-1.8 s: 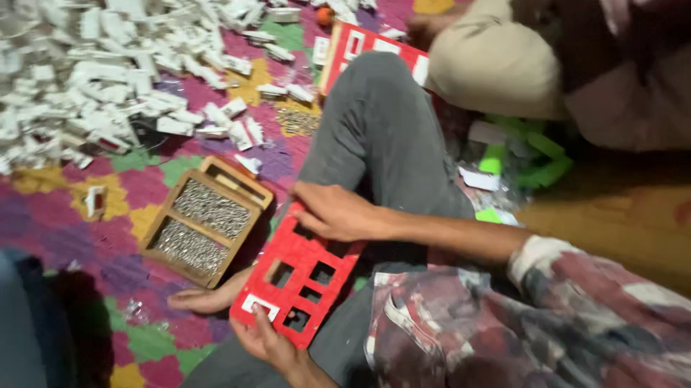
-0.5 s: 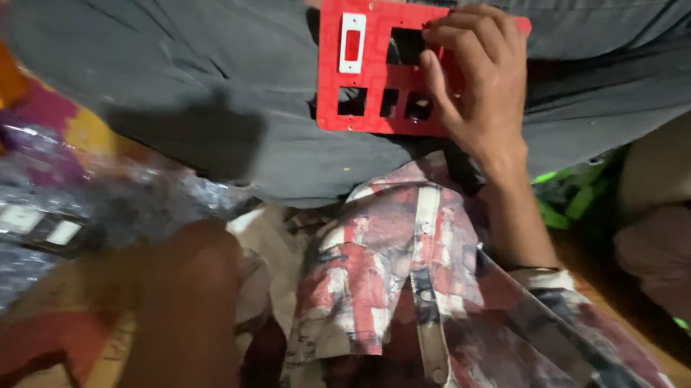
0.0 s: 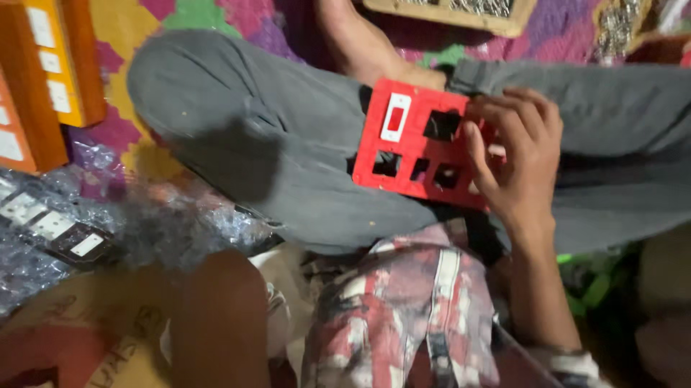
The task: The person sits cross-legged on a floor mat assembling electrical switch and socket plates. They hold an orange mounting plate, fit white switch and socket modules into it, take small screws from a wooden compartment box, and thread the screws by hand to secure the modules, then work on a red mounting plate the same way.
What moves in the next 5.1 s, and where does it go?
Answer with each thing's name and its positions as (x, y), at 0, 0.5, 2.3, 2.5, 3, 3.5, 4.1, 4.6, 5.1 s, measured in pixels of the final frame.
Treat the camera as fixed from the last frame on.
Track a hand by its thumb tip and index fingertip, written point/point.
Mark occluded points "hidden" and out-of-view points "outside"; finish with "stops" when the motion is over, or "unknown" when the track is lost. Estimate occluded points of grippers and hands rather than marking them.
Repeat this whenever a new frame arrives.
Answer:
red mounting plate with white indicator module: (437, 145) (433, 151) (449, 143) (454, 142) (455, 143) (452, 148) (457, 147) stops

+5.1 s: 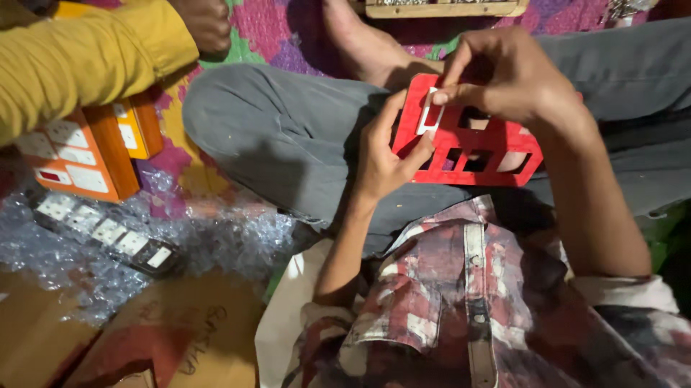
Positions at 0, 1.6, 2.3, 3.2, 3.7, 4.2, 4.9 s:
red mounting plate with white indicator module: (475, 131) (480, 123) (367, 53) (341, 74) (342, 89) (337, 98) (332, 103)
left hand: (430, 131)/(419, 88) (416, 187)/(418, 80) (398, 183)/(401, 74) (359, 165)/(418, 89) (377, 181)/(414, 104) (371, 189)/(412, 114) (363, 190)/(395, 133)
right hand: (439, 99)/(449, 90) (513, 82)/(520, 69) outside outside outside outside (431, 121)/(428, 111)

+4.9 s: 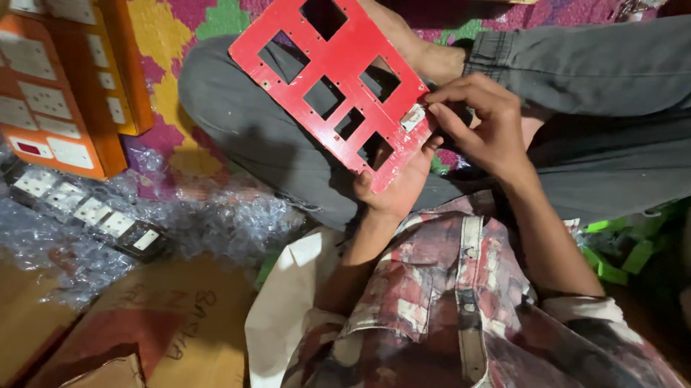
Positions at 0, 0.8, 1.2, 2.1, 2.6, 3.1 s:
left hand: (362, 175)/(398, 119) (358, 175)/(397, 113) (356, 176)/(395, 112) (352, 178)/(400, 104) (348, 176)/(395, 105) (350, 178)/(401, 103)
right hand: (435, 108)/(433, 97) (424, 111)/(430, 100) (426, 109)/(428, 97) (428, 126)/(433, 101) stops

